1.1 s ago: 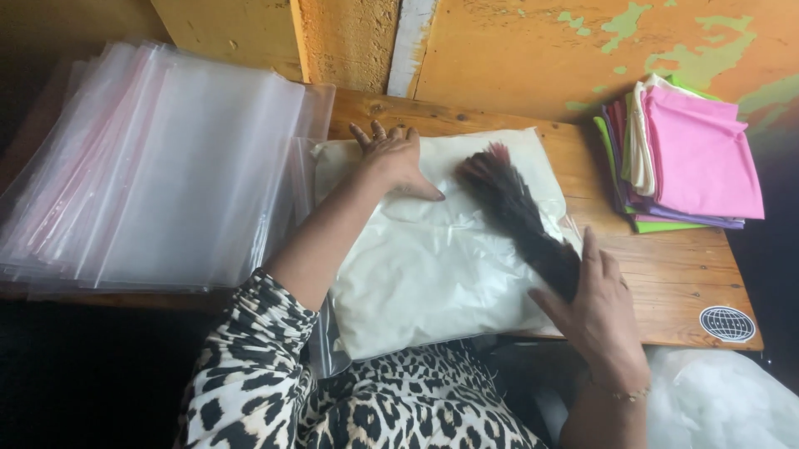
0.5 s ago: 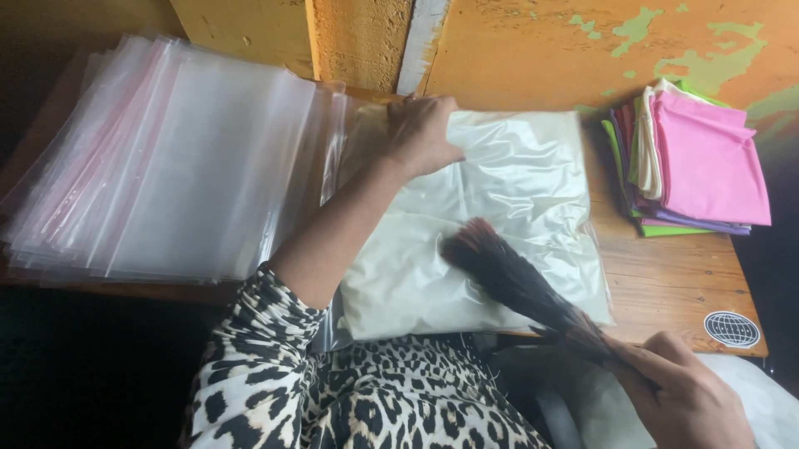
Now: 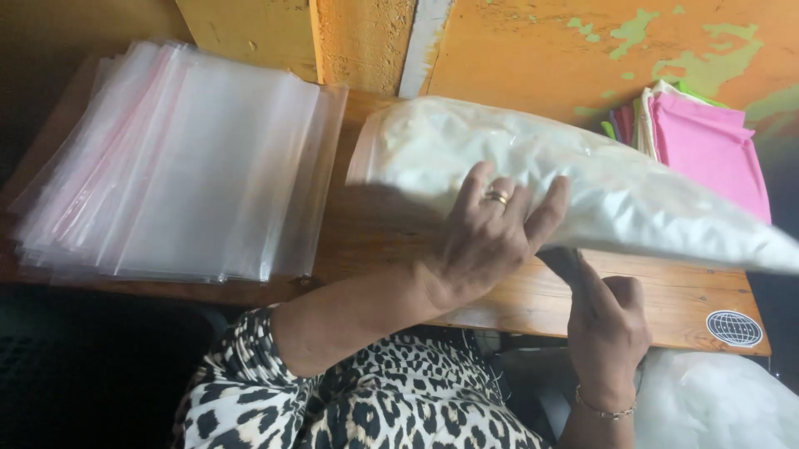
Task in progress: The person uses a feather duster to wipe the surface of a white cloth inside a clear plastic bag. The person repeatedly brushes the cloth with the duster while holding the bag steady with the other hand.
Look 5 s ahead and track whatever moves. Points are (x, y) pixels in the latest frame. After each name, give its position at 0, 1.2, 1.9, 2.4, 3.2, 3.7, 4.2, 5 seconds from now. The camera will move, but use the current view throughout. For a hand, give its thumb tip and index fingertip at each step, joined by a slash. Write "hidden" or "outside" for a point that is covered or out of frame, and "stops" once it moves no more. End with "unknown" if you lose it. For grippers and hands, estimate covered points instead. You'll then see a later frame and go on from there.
dark feather duster: (562, 261) (468, 192) (403, 159) (548, 175) (485, 214) (380, 173) (407, 158) (451, 217)
clear plastic bag with white cloth inside: (549, 181) (477, 205) stops
left hand: (530, 197)/(556, 189) (477, 228)/(439, 157) (476, 242)/(445, 167) (475, 237)/(452, 188) (465, 225)/(445, 170) (458, 227)/(426, 153) (458, 232)/(431, 154) (455, 226)/(431, 160)
right hand: (584, 286)/(578, 260) (491, 260)/(495, 224) (464, 239)/(458, 215) (555, 228)/(551, 219) (526, 291)/(520, 257) (458, 283)/(448, 265) (467, 250)/(460, 239) (504, 287)/(490, 256)

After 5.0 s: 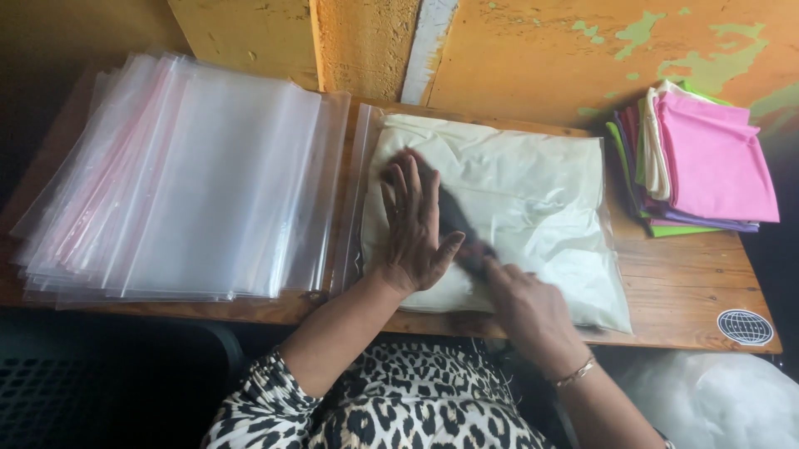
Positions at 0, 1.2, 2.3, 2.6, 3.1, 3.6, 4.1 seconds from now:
dark feather duster: (454, 224) (387, 186) (575, 214) (477, 202) (617, 212) (560, 194) (628, 224)
clear plastic bag with white cloth inside: (487, 217) (487, 217) (487, 217) (487, 217) (487, 217) (481, 214) (491, 254)
left hand: (462, 238)/(435, 171) (463, 236)/(438, 171) (479, 255)/(447, 197) (475, 251)/(446, 208) (480, 257)/(449, 203) (505, 259)/(474, 204) (443, 234)/(482, 225)
right hand: (509, 294)/(495, 264) (477, 317)/(452, 281) (570, 273)/(576, 258) (505, 287)/(506, 254) (609, 263)/(615, 267) (565, 260)/(566, 235) (628, 277)/(633, 255)

